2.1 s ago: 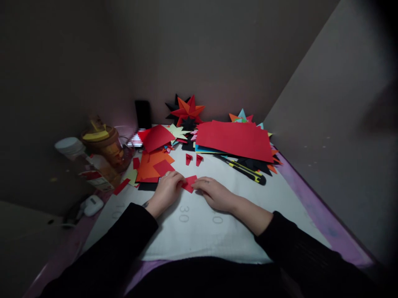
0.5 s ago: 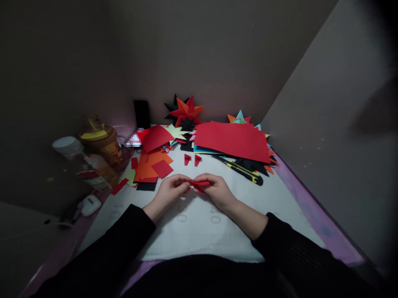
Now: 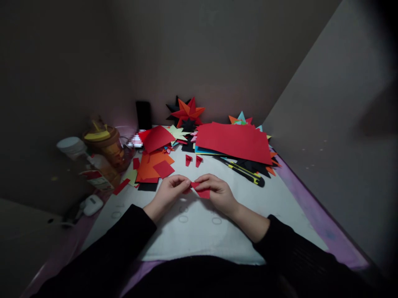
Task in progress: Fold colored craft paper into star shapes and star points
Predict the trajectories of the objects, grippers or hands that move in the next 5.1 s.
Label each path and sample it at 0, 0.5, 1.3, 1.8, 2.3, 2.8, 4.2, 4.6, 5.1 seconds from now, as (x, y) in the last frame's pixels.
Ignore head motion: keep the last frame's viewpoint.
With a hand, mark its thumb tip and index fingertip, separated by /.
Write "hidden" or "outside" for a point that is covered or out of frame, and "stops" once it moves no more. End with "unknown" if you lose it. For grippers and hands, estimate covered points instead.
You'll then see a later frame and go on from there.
small red folded paper: (201, 190) (198, 191) (200, 186) (197, 189) (194, 188) (192, 185) (196, 179) (196, 177) (197, 174)
left hand: (191, 181)/(190, 186) (186, 183)/(186, 187) (195, 191)/(195, 191) (193, 188)/(194, 193) (186, 178)/(186, 183) (189, 179)/(185, 185) (188, 183)/(191, 182) (189, 182)/(192, 180) (193, 186)/(193, 184)
right hand: (200, 190)/(196, 190) (204, 185)/(198, 178) (201, 182)/(199, 188) (198, 185)/(198, 190) (200, 186)/(199, 192) (202, 183)/(204, 189) (204, 179)/(203, 171) (202, 187)/(194, 184) (199, 185)/(199, 184)

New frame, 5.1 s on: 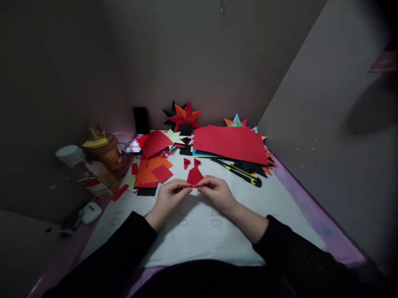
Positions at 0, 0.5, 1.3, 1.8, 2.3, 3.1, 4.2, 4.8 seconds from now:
left hand: (191, 189)/(192, 187) (192, 189)/(190, 189) (193, 190)/(188, 190) (196, 190)/(191, 188) (192, 186)/(188, 195) (194, 190)/(193, 195) (192, 187)/(190, 193) (192, 185)/(190, 192)
right hand: (198, 188)/(198, 186) (199, 185)/(203, 186) (198, 183)/(203, 186) (200, 181)/(207, 174) (205, 174)/(211, 168) (199, 184)/(201, 187) (194, 185)/(196, 182) (202, 176)/(205, 183)

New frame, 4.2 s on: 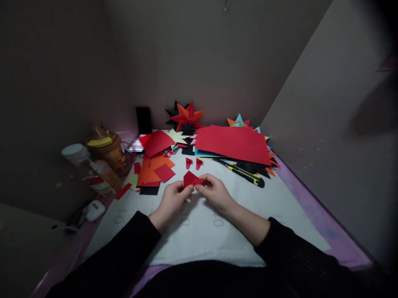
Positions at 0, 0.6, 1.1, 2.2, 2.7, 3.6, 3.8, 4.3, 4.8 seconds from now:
small red folded paper: (191, 180) (191, 178) (200, 179) (197, 195) (196, 196) (193, 181) stops
left hand: (194, 186)/(192, 193) (195, 184)/(192, 192) (198, 188)/(196, 195) (194, 187)/(188, 179) (196, 190)/(195, 192) (195, 191)/(197, 183) (194, 191)/(195, 186) (195, 190)/(193, 188) (191, 184)/(188, 188)
right hand: (196, 185)/(198, 182) (205, 176)/(207, 183) (201, 181)/(204, 184) (201, 186)/(197, 185) (201, 187)/(199, 183) (203, 184)/(201, 183) (201, 186)/(200, 184) stops

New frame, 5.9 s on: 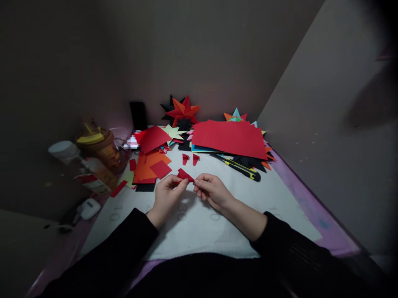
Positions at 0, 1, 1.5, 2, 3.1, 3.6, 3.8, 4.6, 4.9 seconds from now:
left hand: (187, 181)/(183, 185) (185, 178)/(181, 186) (189, 181)/(185, 187) (188, 179)/(184, 186) (182, 175)/(179, 182) (181, 174)/(177, 177) (177, 171)/(173, 169) (187, 177)/(185, 182) (181, 172)/(181, 172)
right hand: (194, 180)/(197, 185) (195, 182)/(196, 189) (195, 181)/(198, 187) (195, 182)/(198, 188) (195, 180)/(196, 181) (199, 177)/(201, 182) stops

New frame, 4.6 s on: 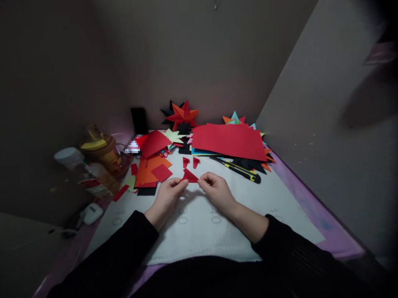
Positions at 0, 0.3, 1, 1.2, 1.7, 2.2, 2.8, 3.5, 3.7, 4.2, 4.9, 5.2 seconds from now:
small red folded paper: (190, 176) (191, 176) (187, 188) (189, 177) (189, 183) stops
left hand: (187, 180)/(185, 185) (181, 175)/(181, 176) (186, 180)/(182, 172) (190, 183)/(185, 178) (192, 186)/(188, 187) (191, 184)/(187, 188) (190, 184)/(186, 186) (191, 184)/(186, 187) (190, 184)/(186, 186) (194, 188)/(188, 186) stops
right hand: (200, 180)/(201, 185) (202, 179)/(203, 184) (193, 191)/(194, 193) (195, 185)/(198, 188) (193, 192)/(193, 191) (196, 187)/(194, 188) (192, 189)/(194, 183) (194, 189)/(191, 187) (194, 190)/(193, 192) (196, 187)/(193, 186) (194, 187)/(195, 187) (194, 187)/(193, 183)

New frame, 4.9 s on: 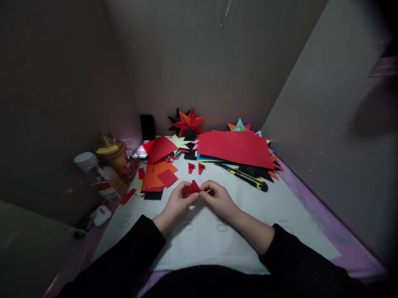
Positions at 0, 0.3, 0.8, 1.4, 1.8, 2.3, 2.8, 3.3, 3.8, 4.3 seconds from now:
small red folded paper: (193, 188) (194, 189) (193, 192) (193, 192) (184, 183) (198, 185) stops
left hand: (200, 194)/(195, 190) (201, 194)/(196, 191) (199, 194)/(196, 197) (197, 192)/(193, 194) (187, 183)/(184, 185) (192, 185)/(191, 186) (201, 195)/(199, 192) (198, 193)/(199, 194) (198, 193)/(198, 193) (198, 192)/(195, 192)

